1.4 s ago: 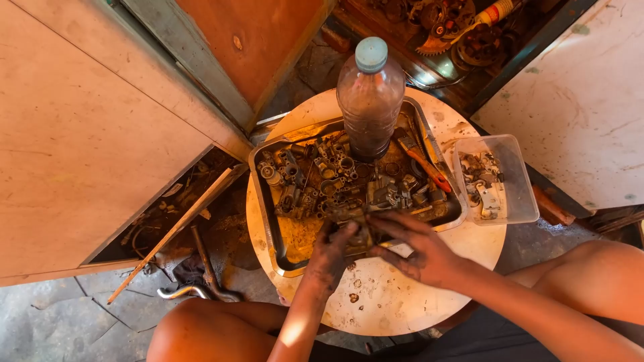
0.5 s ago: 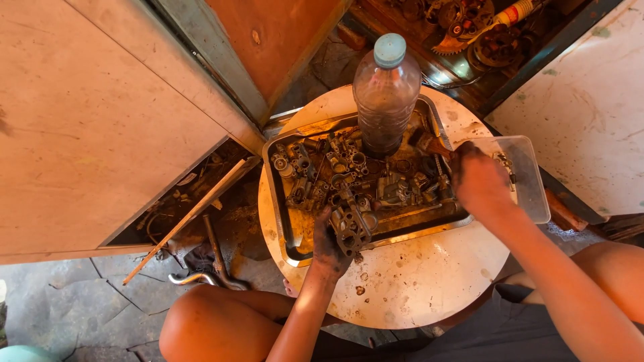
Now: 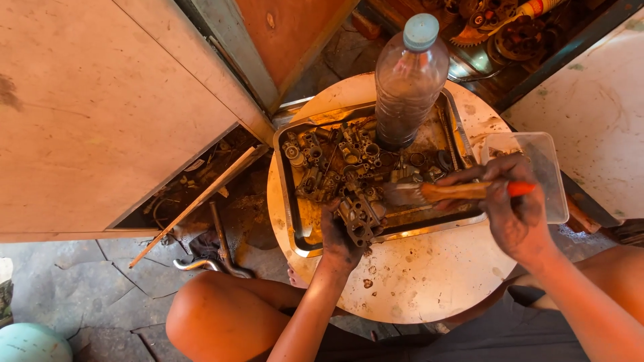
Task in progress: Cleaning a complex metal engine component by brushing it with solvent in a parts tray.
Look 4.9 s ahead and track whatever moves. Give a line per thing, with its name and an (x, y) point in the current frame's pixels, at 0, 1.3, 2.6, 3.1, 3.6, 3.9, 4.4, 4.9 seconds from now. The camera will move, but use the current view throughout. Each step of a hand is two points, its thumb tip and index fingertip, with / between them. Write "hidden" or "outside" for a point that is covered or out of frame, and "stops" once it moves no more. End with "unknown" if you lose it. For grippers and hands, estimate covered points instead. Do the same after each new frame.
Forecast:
paintbrush with orange-tipped handle: (458, 191) (427, 238) (444, 232) (444, 254) (454, 246) (447, 255) (437, 269) (432, 273)
left hand: (338, 200)/(362, 196) (354, 209)/(350, 197) (342, 200)/(358, 188) (346, 207)/(360, 200) (354, 205)/(369, 210) (346, 204)/(368, 213) (342, 204)/(364, 200) (343, 202)/(363, 205)
right hand: (494, 184)/(483, 184) (426, 243)/(423, 239) (447, 252)/(430, 228) (451, 258)/(435, 246) (454, 251)/(443, 244) (451, 264)/(437, 250) (435, 274)/(421, 263) (432, 284)/(414, 270)

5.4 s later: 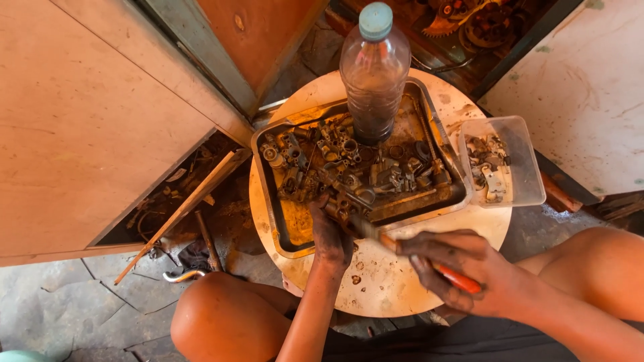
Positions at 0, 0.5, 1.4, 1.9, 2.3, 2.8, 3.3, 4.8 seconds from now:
metal carburetor body: (342, 208) (344, 211) (341, 217) (352, 217) (358, 217) (352, 220) (355, 213) (351, 220)
paintbrush with orange-tipped handle: (413, 253) (412, 240) (427, 249) (421, 247) (430, 251) (428, 227) (438, 216) (443, 243)
left hand: (307, 203)/(342, 186) (322, 249)/(328, 193) (324, 197)/(351, 186) (323, 200)/(348, 201) (336, 200)/(347, 205) (328, 199)/(348, 201) (330, 188)/(357, 182) (331, 203)/(349, 195)
right hand: (414, 266)/(397, 256) (418, 257)/(399, 237) (432, 256)/(417, 244) (425, 259)/(412, 242) (431, 253)/(425, 248) (432, 238)/(420, 223) (448, 223)/(436, 208) (452, 243)/(440, 240)

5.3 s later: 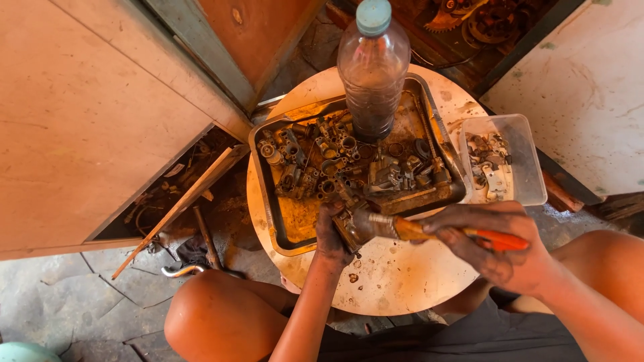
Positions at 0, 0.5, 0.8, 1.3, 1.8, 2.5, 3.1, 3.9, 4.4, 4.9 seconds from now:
metal carburetor body: (353, 221) (354, 218) (352, 217) (345, 211) (338, 208) (335, 215) (338, 215) (356, 220) (362, 220) (354, 212)
paintbrush with orange-tipped handle: (438, 232) (437, 223) (421, 246) (418, 239) (401, 255) (443, 221) (436, 253) (429, 230) (428, 247) (424, 242)
left hand: (340, 201)/(354, 189) (340, 199)/(354, 193) (338, 194)/(355, 189) (324, 196)/(333, 196) (307, 203)/(313, 209) (314, 194)/(344, 187) (320, 196)/(346, 185) (339, 195)/(357, 196) (349, 209)/(351, 217) (338, 208)/(345, 220)
right hand: (440, 233)/(428, 229) (438, 253)/(428, 229) (438, 271)/(409, 256) (428, 264)/(411, 249) (413, 280)/(394, 257) (455, 242)/(439, 222) (434, 271)/(431, 259) (427, 241)/(423, 229) (428, 244)/(422, 247) (428, 241)/(425, 237)

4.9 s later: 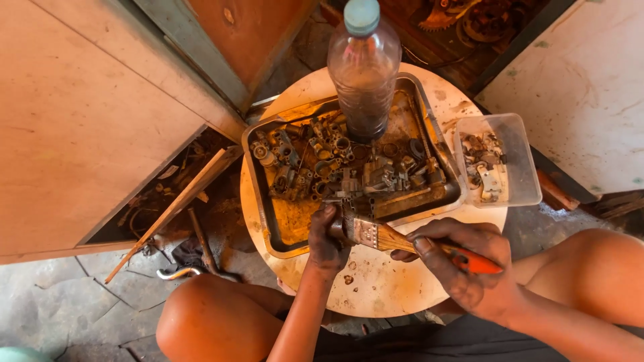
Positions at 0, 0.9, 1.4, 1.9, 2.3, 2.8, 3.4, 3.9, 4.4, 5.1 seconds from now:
metal carburetor body: (349, 214) (354, 217) (352, 217) (344, 220) (349, 223) (351, 221) (347, 225) (346, 218) (344, 214) (338, 227)
paintbrush with orange-tipped handle: (418, 245) (425, 258) (432, 240) (421, 252) (404, 266) (436, 263) (447, 247) (416, 256) (405, 248) (435, 237)
left hand: (333, 210)/(339, 223) (352, 221)/(343, 192) (359, 220)/(350, 201) (332, 219)/(337, 192) (339, 217)/(350, 197) (352, 220)/(348, 205) (326, 209)/(356, 202) (335, 217)/(337, 188) (331, 219)/(327, 187) (317, 210)/(357, 189)
right hand: (421, 244)/(418, 240) (420, 257)/(413, 250) (431, 243)/(422, 245) (423, 257)/(409, 248) (407, 274)/(396, 262) (426, 265)/(421, 259) (450, 254)/(439, 245) (425, 244)/(417, 250) (419, 243)/(407, 250) (439, 247)/(438, 234)

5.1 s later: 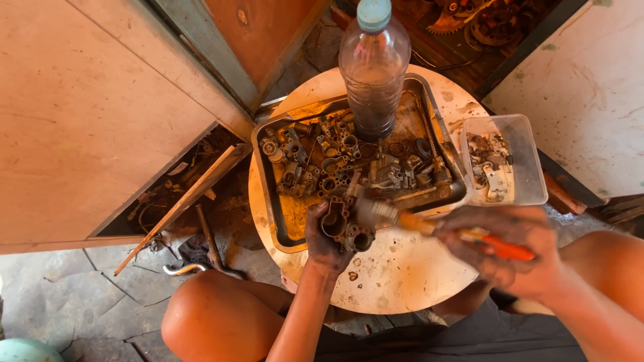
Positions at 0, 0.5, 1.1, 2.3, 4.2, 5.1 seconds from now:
metal carburetor body: (346, 221) (344, 227) (360, 231) (355, 217) (342, 205) (343, 198)
paintbrush with orange-tipped handle: (443, 230) (442, 243) (440, 203) (433, 237) (424, 183) (436, 146)
left hand: (326, 204)/(366, 185) (323, 208)/(345, 198) (347, 222)/(357, 189) (350, 209)/(354, 204) (301, 199)/(310, 187) (318, 199)/(320, 179)
right hand: (446, 240)/(445, 227) (452, 269)/(442, 247) (449, 203)/(457, 192) (426, 252)/(465, 240) (411, 187)/(417, 173) (439, 147)/(438, 139)

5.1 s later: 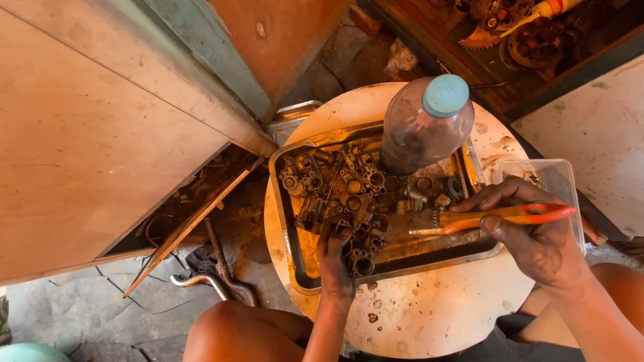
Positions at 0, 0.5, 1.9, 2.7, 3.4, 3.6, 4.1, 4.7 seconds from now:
metal carburetor body: (364, 244) (367, 269) (366, 270) (370, 252) (367, 244) (371, 236) (369, 235) (361, 237)
paintbrush with orange-tipped handle: (478, 218) (457, 244) (466, 262) (466, 229) (457, 216) (466, 210) (475, 241) (457, 263)
left hand: (338, 248)/(338, 218) (340, 246)/(370, 229) (335, 237)/(366, 225) (340, 221)/(381, 217) (340, 210)/(373, 205) (343, 206)/(373, 198) (336, 213)/(369, 200) (331, 215)/(362, 198)
right hand: (483, 222)/(480, 208) (463, 243)/(464, 240) (476, 262)/(479, 248) (477, 236)/(463, 219) (478, 221)/(463, 207) (487, 218)/(472, 206) (476, 259)/(472, 249) (465, 272)/(453, 260)

